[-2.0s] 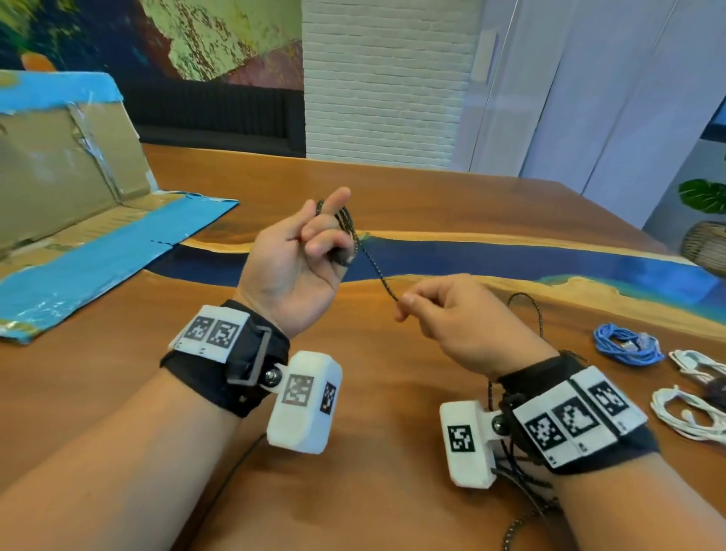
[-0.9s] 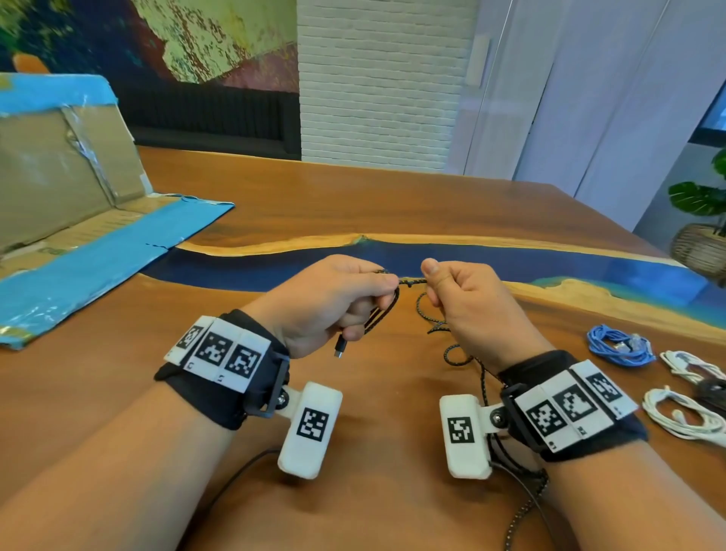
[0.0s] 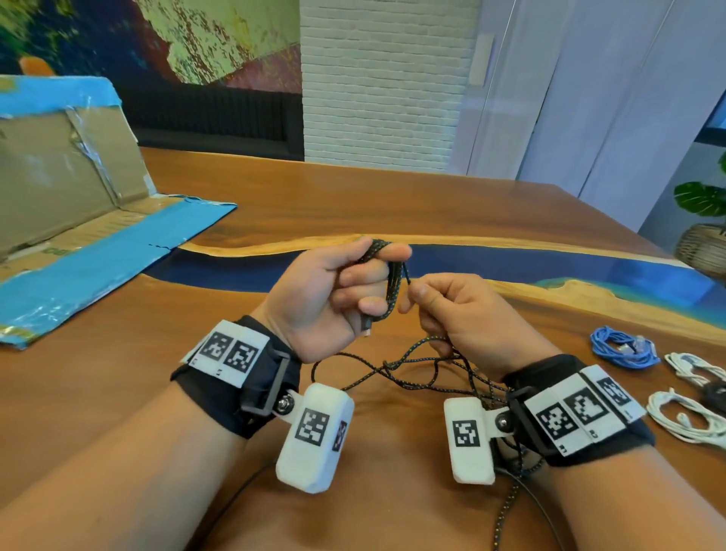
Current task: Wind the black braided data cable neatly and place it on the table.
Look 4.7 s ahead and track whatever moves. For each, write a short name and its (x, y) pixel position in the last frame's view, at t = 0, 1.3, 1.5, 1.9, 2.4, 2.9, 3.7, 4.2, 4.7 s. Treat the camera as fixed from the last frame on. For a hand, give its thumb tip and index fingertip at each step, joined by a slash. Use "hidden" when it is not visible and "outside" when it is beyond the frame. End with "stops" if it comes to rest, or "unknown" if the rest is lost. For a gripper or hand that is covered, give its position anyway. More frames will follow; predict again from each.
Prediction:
black braided data cable: (394, 290) (419, 277) (433, 244) (399, 187) (372, 309) (386, 303) (357, 278) (363, 278) (378, 294)
left hand: (373, 239)/(410, 252) (314, 224)/(310, 255) (302, 223)/(305, 248) (319, 222)/(327, 255) (315, 233)/(324, 260) (321, 235)/(329, 262) (327, 219)/(336, 245) (355, 224)/(330, 258) (366, 233)/(362, 268)
right hand: (412, 285)/(402, 315) (442, 267)/(405, 271) (444, 246)/(425, 245) (409, 141)/(406, 136) (395, 362)/(405, 326) (420, 269)/(410, 281) (368, 260)/(360, 226) (388, 243)/(372, 251) (384, 267)/(383, 296)

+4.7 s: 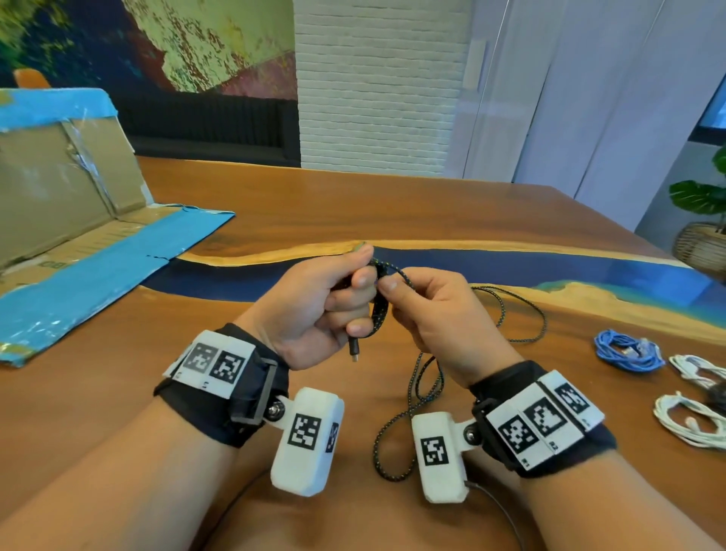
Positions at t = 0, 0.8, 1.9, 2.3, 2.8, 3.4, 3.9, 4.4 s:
black braided data cable: (382, 304) (403, 325) (397, 271) (404, 277) (385, 296) (374, 283) (382, 313) (391, 323)
left hand: (369, 244)/(366, 279) (404, 292)/(380, 324) (308, 215)/(322, 236) (300, 214)/(312, 234) (376, 259)/(372, 293) (382, 272)/(397, 267) (391, 287)/(392, 321) (397, 285)/(378, 325)
right hand: (387, 277)/(387, 306) (395, 305)/(395, 325) (451, 277)/(451, 309) (475, 273)/(492, 248) (430, 256)/(413, 278) (371, 313)/(379, 339) (379, 325)/(385, 273) (394, 305)/(408, 320)

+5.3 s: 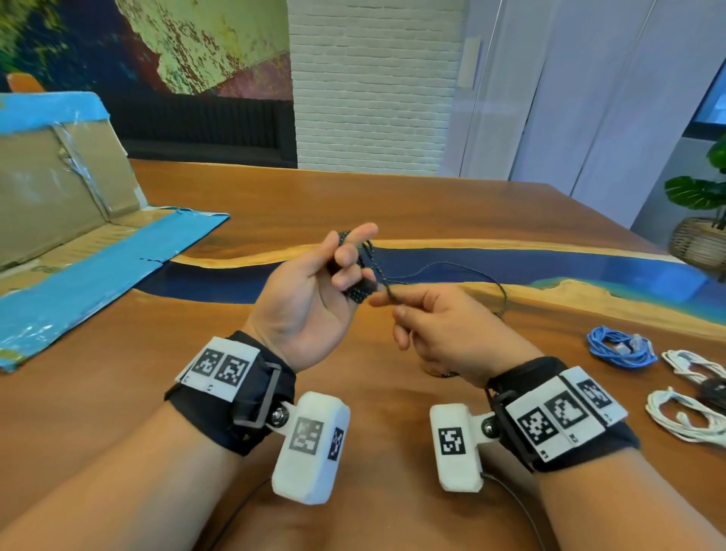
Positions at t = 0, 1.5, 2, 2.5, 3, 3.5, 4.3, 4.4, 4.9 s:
black braided data cable: (365, 275) (355, 298) (366, 305) (371, 302) (346, 261) (368, 297) (392, 324) (392, 318) (342, 275)
left hand: (334, 236)/(374, 234) (371, 256)/(389, 287) (376, 292)/(369, 315) (373, 275)/(360, 301) (330, 231)/(359, 223) (393, 271)/(373, 316) (395, 296)/(392, 327) (388, 280)/(413, 303) (331, 242)/(347, 227)
right hand: (398, 304)/(371, 301) (354, 329)/(356, 356) (404, 289)/(393, 268) (412, 282)/(395, 292) (359, 329)/(341, 339) (387, 297)/(381, 317) (408, 269)/(420, 309) (410, 269)/(416, 314) (355, 341)/(350, 364)

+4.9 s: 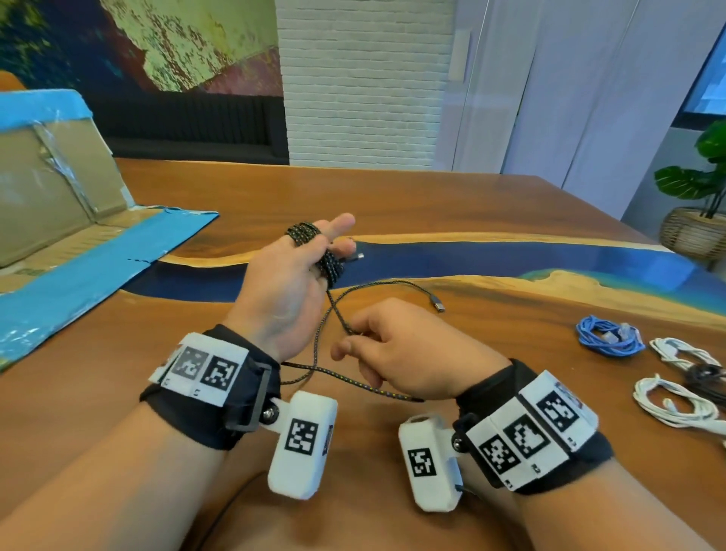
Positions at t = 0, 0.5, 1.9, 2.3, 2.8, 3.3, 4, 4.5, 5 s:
black braided data cable: (329, 270) (351, 284) (385, 253) (373, 279) (352, 290) (373, 315) (378, 271) (379, 289) (365, 288)
left hand: (317, 237)/(334, 222) (377, 298)/(353, 313) (291, 240)/(288, 253) (292, 245)/(289, 259) (279, 239)/(277, 251) (347, 275)/(335, 289) (306, 246)/(305, 264) (352, 274)/(335, 294) (332, 260)/(329, 274)
right hand: (343, 336)/(340, 360) (383, 291)/(378, 281) (549, 224)/(540, 213) (462, 263)/(460, 261) (430, 319)/(425, 305) (404, 341)/(389, 325) (475, 256)/(463, 248) (463, 238)/(448, 227) (456, 255)/(449, 239)

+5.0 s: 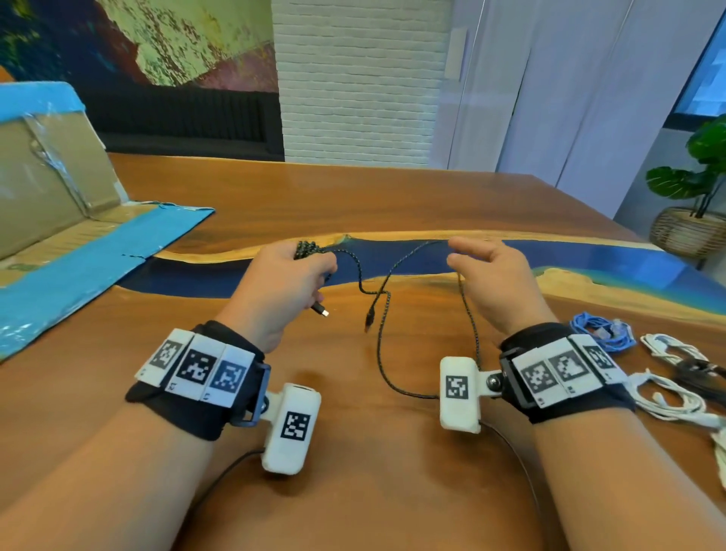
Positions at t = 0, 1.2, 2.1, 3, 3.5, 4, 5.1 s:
black braided data cable: (363, 284) (307, 238) (351, 269) (365, 304) (354, 291) (362, 295) (348, 293)
left hand: (330, 256)/(327, 270) (278, 205)/(290, 218) (347, 246)/(352, 267) (372, 250)/(368, 313) (344, 239)/(340, 285) (356, 245)/(354, 282) (343, 247)/(331, 276)
right hand: (453, 252)/(446, 236) (460, 253)/(460, 259) (379, 266)/(364, 257) (398, 263)/(390, 264) (369, 279)/(346, 285) (369, 300)/(360, 300) (427, 249)/(410, 240)

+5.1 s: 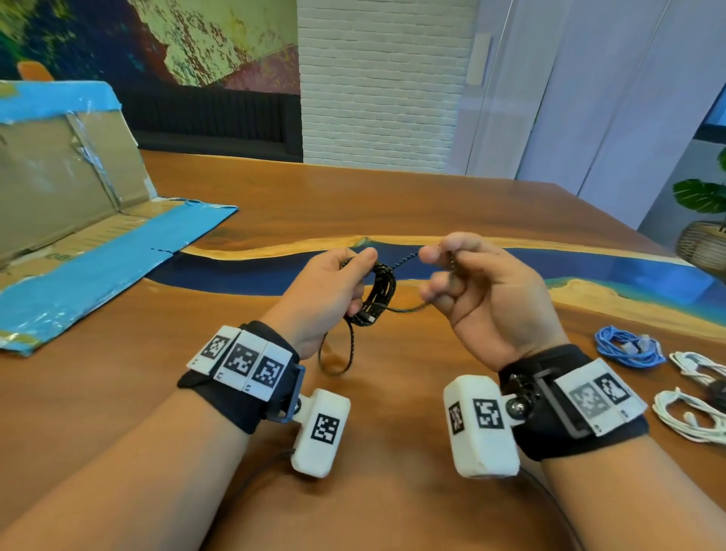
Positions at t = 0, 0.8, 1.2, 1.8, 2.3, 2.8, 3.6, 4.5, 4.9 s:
black braided data cable: (374, 295) (359, 288) (353, 295) (356, 288) (361, 293) (354, 289) (382, 281) (383, 277) (375, 270)
left hand: (370, 250)/(357, 278) (353, 243)/(335, 264) (349, 249)/(330, 272) (359, 241)/(346, 263) (368, 248)/(353, 271) (356, 240)/(344, 269) (380, 235)/(371, 264) (389, 255)/(379, 268) (381, 253)/(374, 262)
right hand: (456, 255)/(441, 245) (488, 260)/(481, 264) (516, 259)/(498, 254) (475, 286)/(462, 288) (364, 338)/(367, 323) (405, 284)/(402, 272) (378, 281)/(366, 281) (396, 291)/(388, 263) (406, 281)/(408, 273)

